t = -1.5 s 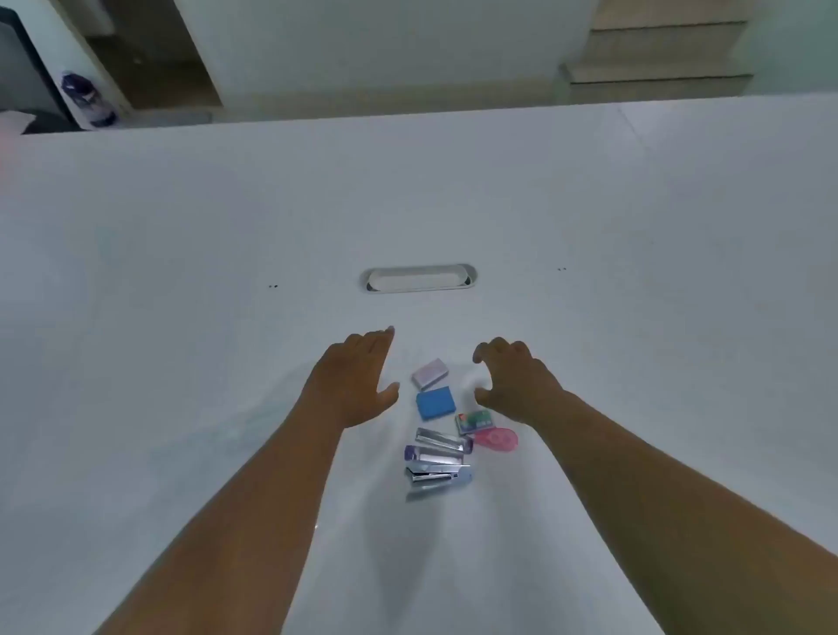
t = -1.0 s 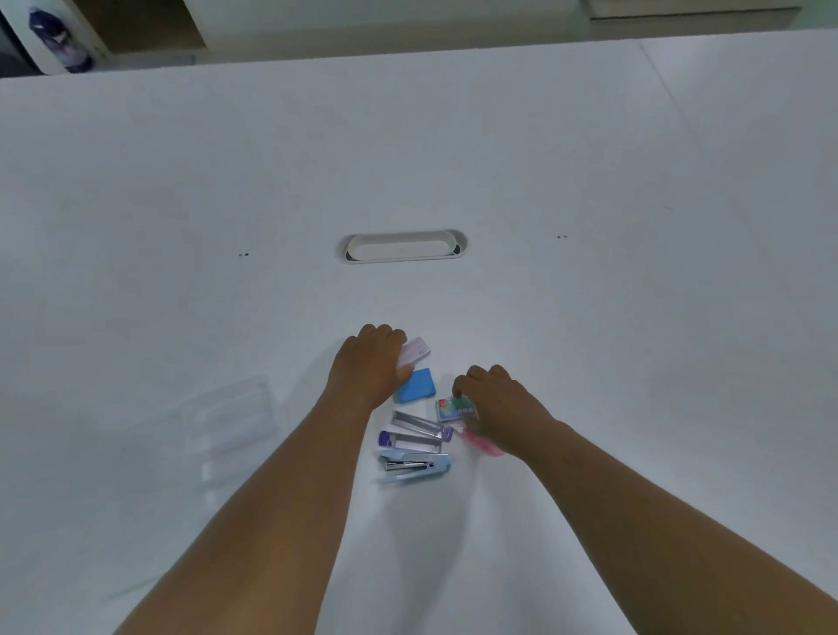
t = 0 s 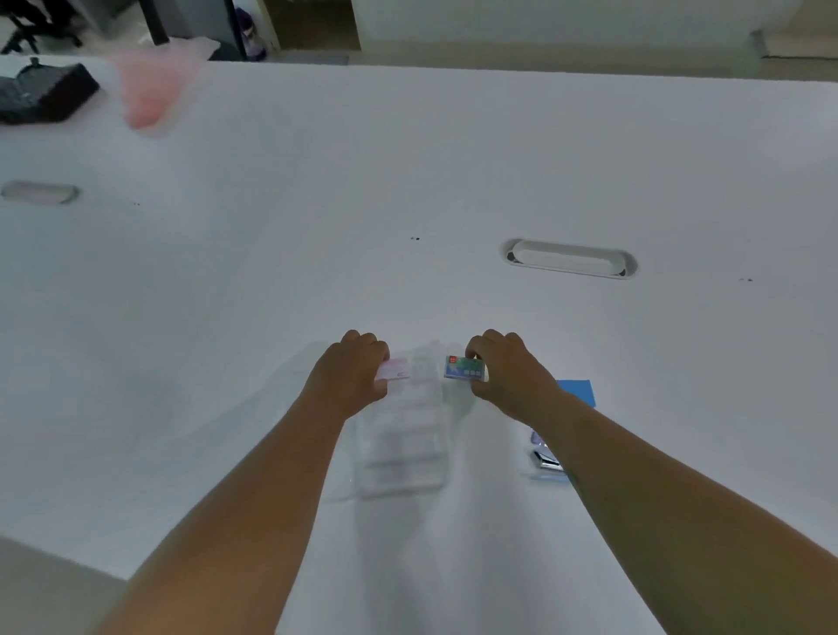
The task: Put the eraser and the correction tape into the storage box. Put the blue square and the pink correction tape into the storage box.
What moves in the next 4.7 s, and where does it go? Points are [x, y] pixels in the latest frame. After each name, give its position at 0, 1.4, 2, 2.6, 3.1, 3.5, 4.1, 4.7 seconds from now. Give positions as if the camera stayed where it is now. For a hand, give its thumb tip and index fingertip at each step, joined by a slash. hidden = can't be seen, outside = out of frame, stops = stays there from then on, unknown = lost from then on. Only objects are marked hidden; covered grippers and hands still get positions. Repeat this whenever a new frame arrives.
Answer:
pale pink eraser: [392, 369] [377, 371] [493, 346] stops
small green printed box: [463, 368] [414, 367] [527, 353] stops
blue square block: [576, 391] [576, 391] [580, 401] [480, 365] [471, 372] [492, 375] [510, 369] [510, 369]
pink correction tape: [647, 469] [647, 469] [647, 469] hidden hidden hidden [640, 461] [551, 393]
left hand: [380, 379]/[379, 363] [370, 378]/[369, 355] [443, 361]/[437, 336] [415, 383]/[404, 354] [426, 392]/[406, 360] [440, 388]/[421, 358] [444, 385]/[431, 355] [445, 385]/[429, 353]
right hand: [477, 380]/[473, 362] [440, 363]/[436, 353] [590, 409]/[569, 384] [481, 377]/[478, 348] [472, 382]/[469, 356] [507, 372]/[501, 372] [630, 449]/[623, 446] [546, 398]/[542, 386]

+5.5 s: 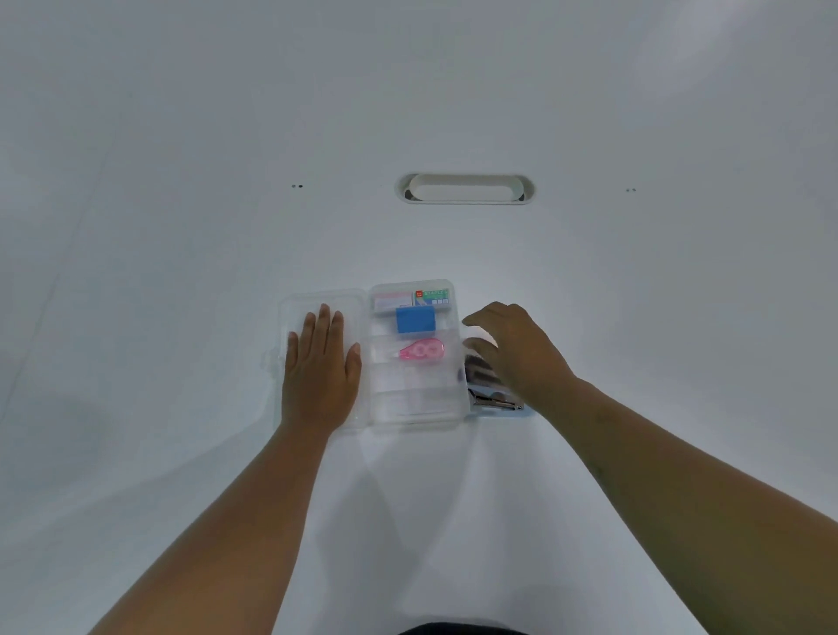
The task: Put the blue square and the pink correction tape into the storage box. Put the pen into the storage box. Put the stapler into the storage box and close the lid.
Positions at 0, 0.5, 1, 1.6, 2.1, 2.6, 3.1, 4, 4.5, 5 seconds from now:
clear glue pen with purple cap: hidden [497, 368] [546, 371] [549, 352] [466, 359] [418, 384] [431, 369] stops
clear glue pen with purple cap: [484, 382] [484, 382] [505, 385] [499, 356] [421, 384] [388, 377] stops
light blue stapler: [498, 403] [498, 403] [498, 403] [498, 403] [498, 403] [495, 403] [492, 404] [413, 371] [409, 373] [402, 387]
clear plastic storage box with hinged lid: [418, 354] [418, 354] [418, 354] [418, 354] [418, 354] [418, 354] [418, 354] [418, 354] [418, 354] [445, 358]
left hand: [350, 348]/[333, 317] [401, 328]/[396, 301] [484, 375]/[482, 365] [458, 353]/[453, 343] [398, 368]/[396, 350] [379, 385]/[374, 345] [390, 367]/[376, 324] [342, 364]/[336, 334] [341, 362]/[335, 333] [380, 323]/[402, 302]
right hand: [472, 338]/[465, 323] [517, 384]/[511, 378] [568, 385]/[562, 382] [564, 366]/[566, 364] [483, 366]/[483, 360] [436, 373]/[434, 364] [489, 421]/[488, 391] [408, 391]/[406, 359] [425, 407]/[421, 371] [458, 355]/[457, 330]

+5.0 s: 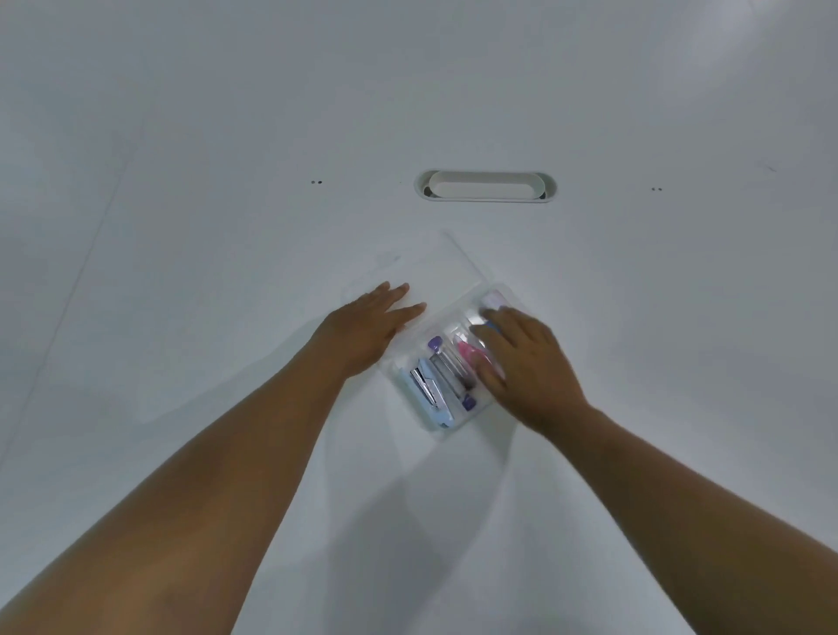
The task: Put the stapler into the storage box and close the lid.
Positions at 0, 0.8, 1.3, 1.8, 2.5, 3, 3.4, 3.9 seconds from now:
clear plastic storage box with hinged lid: [465, 356] [467, 389] [470, 391] [478, 369] [486, 368] [484, 343] [493, 272] [496, 224]
left hand: [397, 320]/[420, 300] [448, 321]/[446, 292] [441, 270]/[444, 253] [430, 228]/[433, 236] [441, 378]/[454, 345] [445, 393]/[452, 365] [461, 310]/[464, 288] [461, 276]/[458, 238]
right hand: [478, 354]/[477, 328] [491, 344]/[498, 321] [524, 282]/[514, 268] [541, 240]/[525, 237] [543, 396]/[522, 346] [536, 416]/[511, 369] [538, 333]/[523, 294] [528, 281]/[535, 238]

